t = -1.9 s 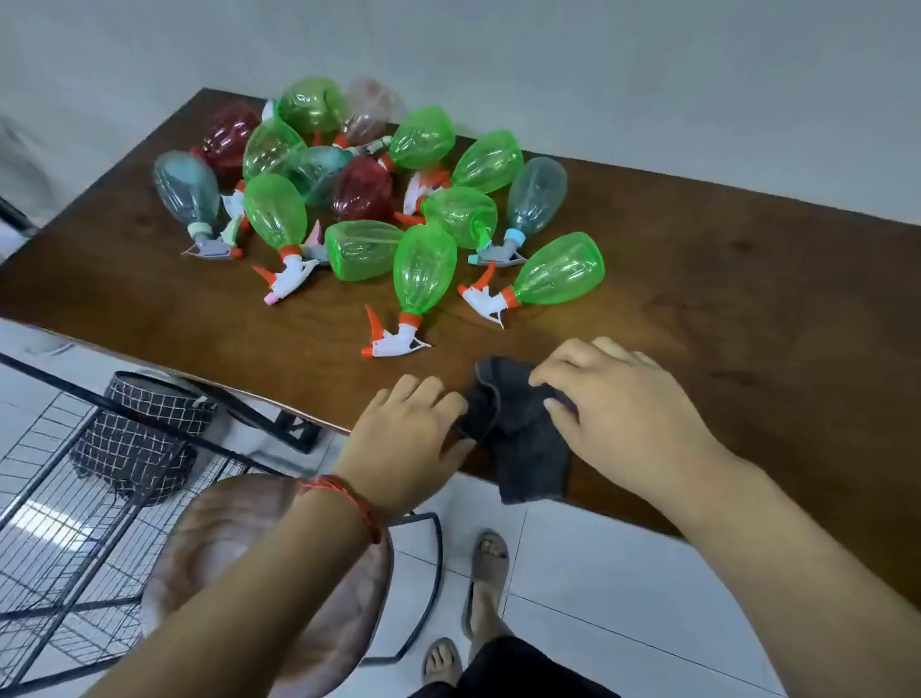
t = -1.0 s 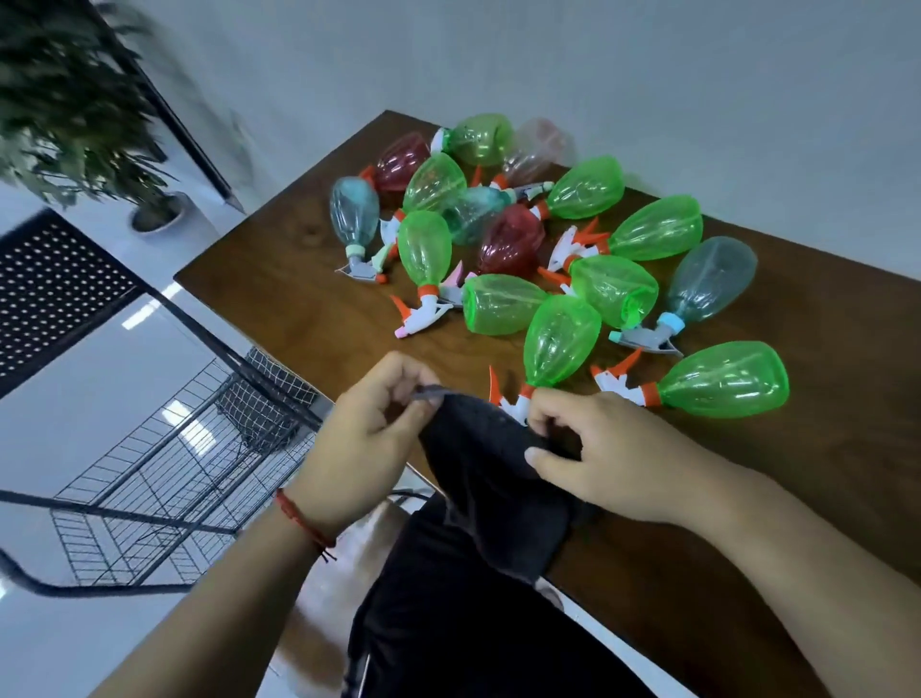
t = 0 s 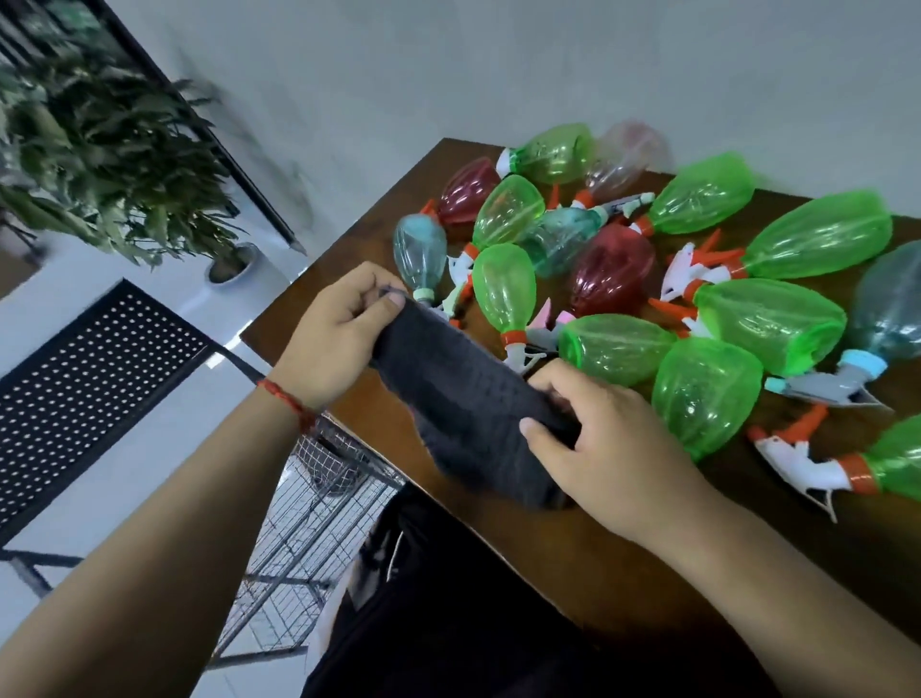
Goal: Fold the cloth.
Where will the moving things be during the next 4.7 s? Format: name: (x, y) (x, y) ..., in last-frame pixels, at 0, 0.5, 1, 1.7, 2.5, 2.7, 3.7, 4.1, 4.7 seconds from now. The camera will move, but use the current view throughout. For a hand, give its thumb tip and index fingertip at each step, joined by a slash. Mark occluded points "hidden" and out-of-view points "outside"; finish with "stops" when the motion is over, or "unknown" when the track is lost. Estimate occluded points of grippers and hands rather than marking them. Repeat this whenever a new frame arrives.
dark gray cloth: (468, 407) (442, 368) (339, 359) (407, 418) (419, 424) (412, 426) (430, 433) stops
left hand: (398, 291)/(408, 302) (417, 268)/(417, 271) (318, 234)/(312, 237) (379, 365)/(387, 367) (372, 422)/(387, 409) (384, 419)/(383, 422) (442, 475)/(450, 466) (453, 471)/(454, 461) (437, 483)/(454, 459)
right hand: (523, 428)/(534, 419) (545, 384)/(542, 374) (429, 377)/(439, 366) (481, 469)/(470, 457) (463, 493)/(453, 484) (473, 478)/(459, 464) (473, 522)/(469, 502) (453, 521)/(463, 517) (468, 502)/(465, 504)

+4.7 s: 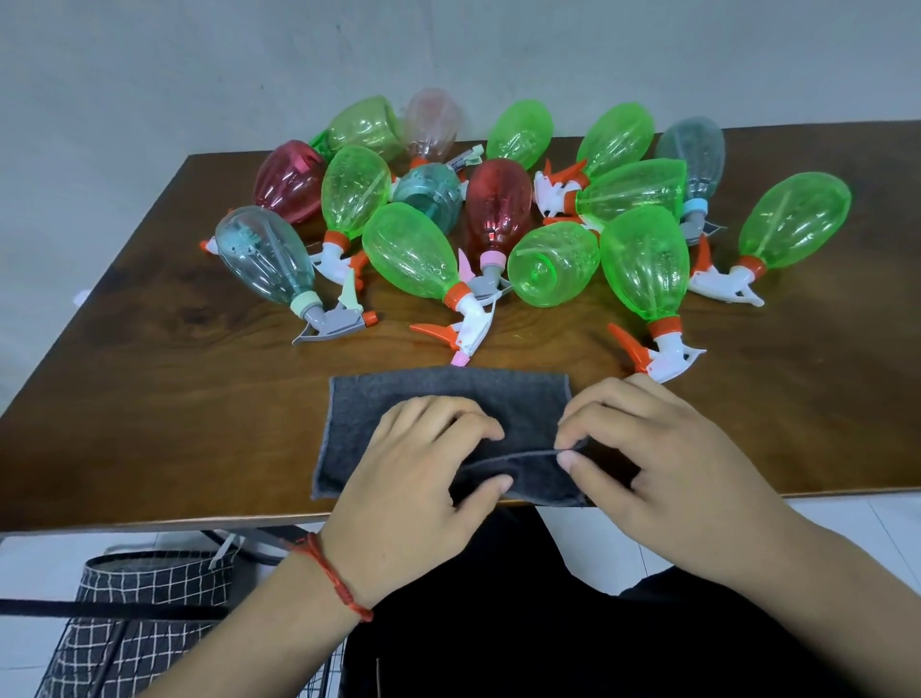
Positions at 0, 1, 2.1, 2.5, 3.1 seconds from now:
dark gray cloth: (468, 417) (452, 423) (390, 412) (386, 413) (424, 346)
left hand: (504, 477)/(497, 442) (365, 440)/(364, 424) (327, 329)/(372, 355) (327, 378)/(340, 344) (418, 297)/(398, 304)
right hand: (568, 460)/(567, 464) (581, 410)/(574, 417) (425, 338)/(400, 314) (465, 418)/(421, 419) (441, 294)/(431, 240)

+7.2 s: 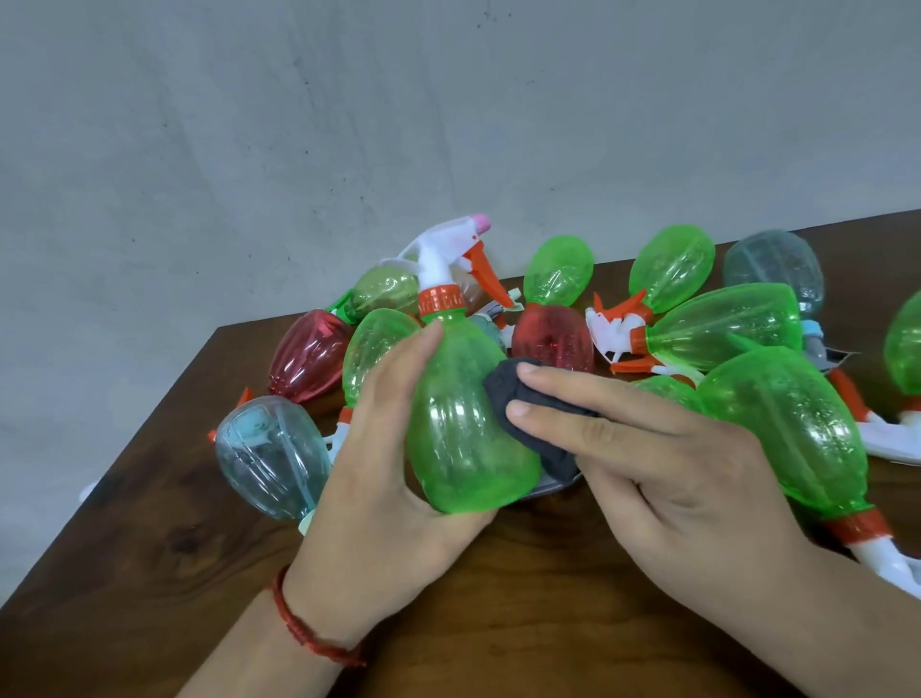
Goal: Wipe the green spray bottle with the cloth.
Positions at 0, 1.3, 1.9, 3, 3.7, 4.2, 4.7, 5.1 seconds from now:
dark gray cloth: hidden (558, 403) (507, 431) (553, 404) (532, 442) (512, 429) (576, 388) (526, 433)
green spray bottle with pink nozzle tip: hidden (500, 433) (429, 385) (487, 407) (436, 385) (433, 386) (517, 426) (431, 384)

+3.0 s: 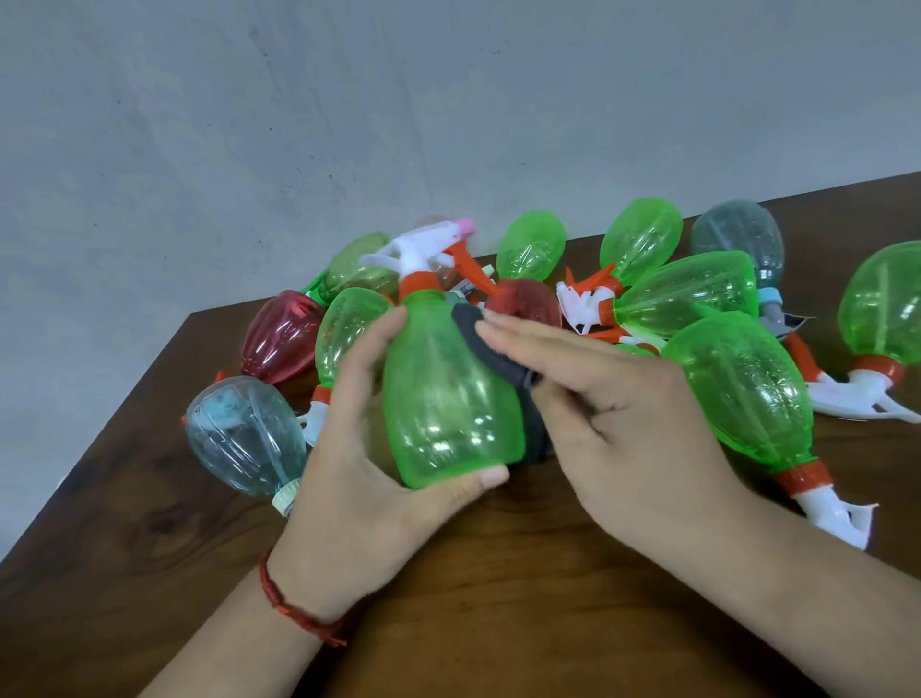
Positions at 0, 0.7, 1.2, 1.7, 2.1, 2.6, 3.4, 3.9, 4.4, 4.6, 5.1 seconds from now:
dark gray cloth: (511, 371) (490, 409) (469, 396) (532, 355) (485, 400) (523, 359) (517, 368) (508, 386) (523, 366) (501, 381) (518, 381)
green spray bottle with pink nozzle tip: (446, 377) (396, 358) (393, 358) (476, 394) (391, 356) (472, 396) (452, 380) (430, 370) (471, 399) (439, 380) (453, 387)
left hand: (502, 476)/(415, 319) (467, 418)/(370, 305) (460, 408)/(373, 302) (511, 494)/(442, 333) (470, 421)/(362, 299) (521, 498)/(442, 325) (512, 469)/(417, 313) (492, 452)/(392, 302) (510, 491)/(438, 328) (505, 463)/(410, 313) (506, 476)/(420, 317)
right hand: (542, 378)/(488, 328) (533, 407)/(467, 363) (531, 422)/(452, 376) (547, 360)/(499, 314) (531, 403)/(465, 361) (546, 371)/(492, 314) (542, 376)/(491, 326) (536, 387)/(481, 330) (548, 378)/(491, 324) (539, 389)/(479, 344) (542, 382)/(482, 331)

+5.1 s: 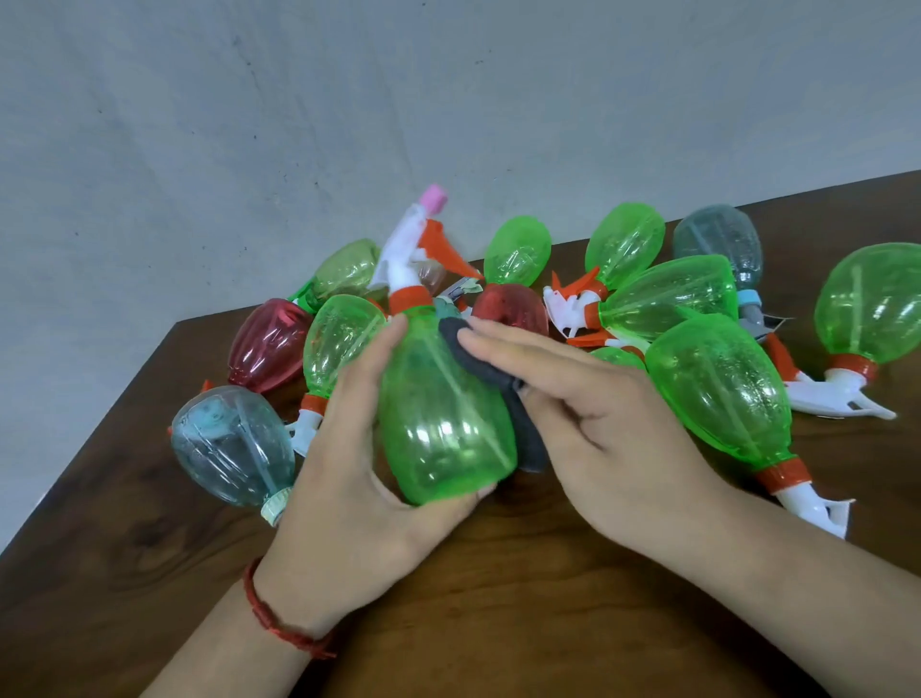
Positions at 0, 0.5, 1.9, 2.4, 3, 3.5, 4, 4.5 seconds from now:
dark gray cloth: (504, 386) (487, 386) (455, 403) (521, 383) (464, 405) (525, 381) (457, 395) (544, 389)
green spray bottle with pink nozzle tip: (440, 393) (432, 387) (384, 370) (455, 410) (388, 372) (463, 407) (388, 369) (462, 403)
left hand: (494, 480)/(406, 324) (504, 476)/(405, 321) (472, 440)/(372, 311) (493, 517)/(424, 340) (466, 437)/(363, 307) (501, 510)/(436, 341) (467, 438)/(362, 311) (508, 513)/(425, 332)
right hand: (528, 387)/(467, 338) (529, 394)/(464, 348) (523, 431)/(431, 391) (536, 381)/(476, 336) (519, 418)/(437, 377) (543, 379)/(486, 339) (521, 424)/(441, 396) (542, 367)/(490, 320)

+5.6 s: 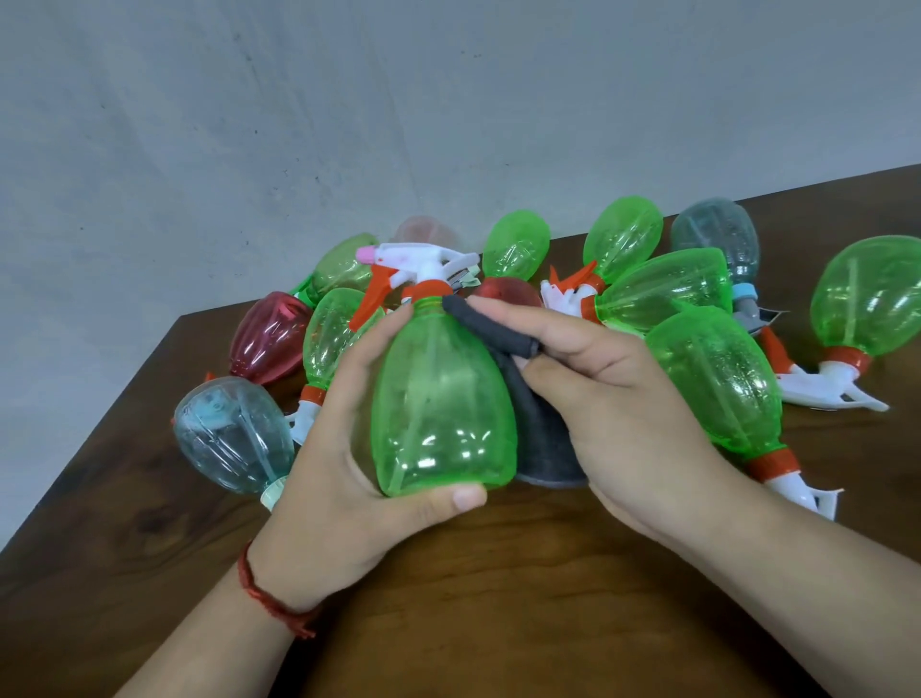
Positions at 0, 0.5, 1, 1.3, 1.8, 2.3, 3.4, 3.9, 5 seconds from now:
dark gray cloth: (530, 396) (488, 399) (440, 383) (484, 412) (467, 467) (491, 417) (496, 339) (523, 347) (560, 360)
green spray bottle with pink nozzle tip: (440, 386) (394, 351) (372, 367) (381, 359) (342, 340) (360, 341) (453, 432) (472, 451) (450, 438)
left hand: (483, 483)/(412, 314) (435, 400)/(364, 292) (375, 361)/(367, 297) (351, 331)/(343, 287) (391, 382)/(303, 296) (384, 377)/(319, 281) (489, 452)/(403, 293) (523, 488)/(447, 313) (468, 450)/(419, 314)
right hand: (518, 361)/(475, 311) (521, 383)/(451, 347) (491, 421)/(413, 414) (498, 370)/(454, 310) (470, 411)/(436, 395) (497, 368)/(460, 330) (529, 339)/(484, 301) (548, 320)/(511, 282) (578, 306)/(537, 286)

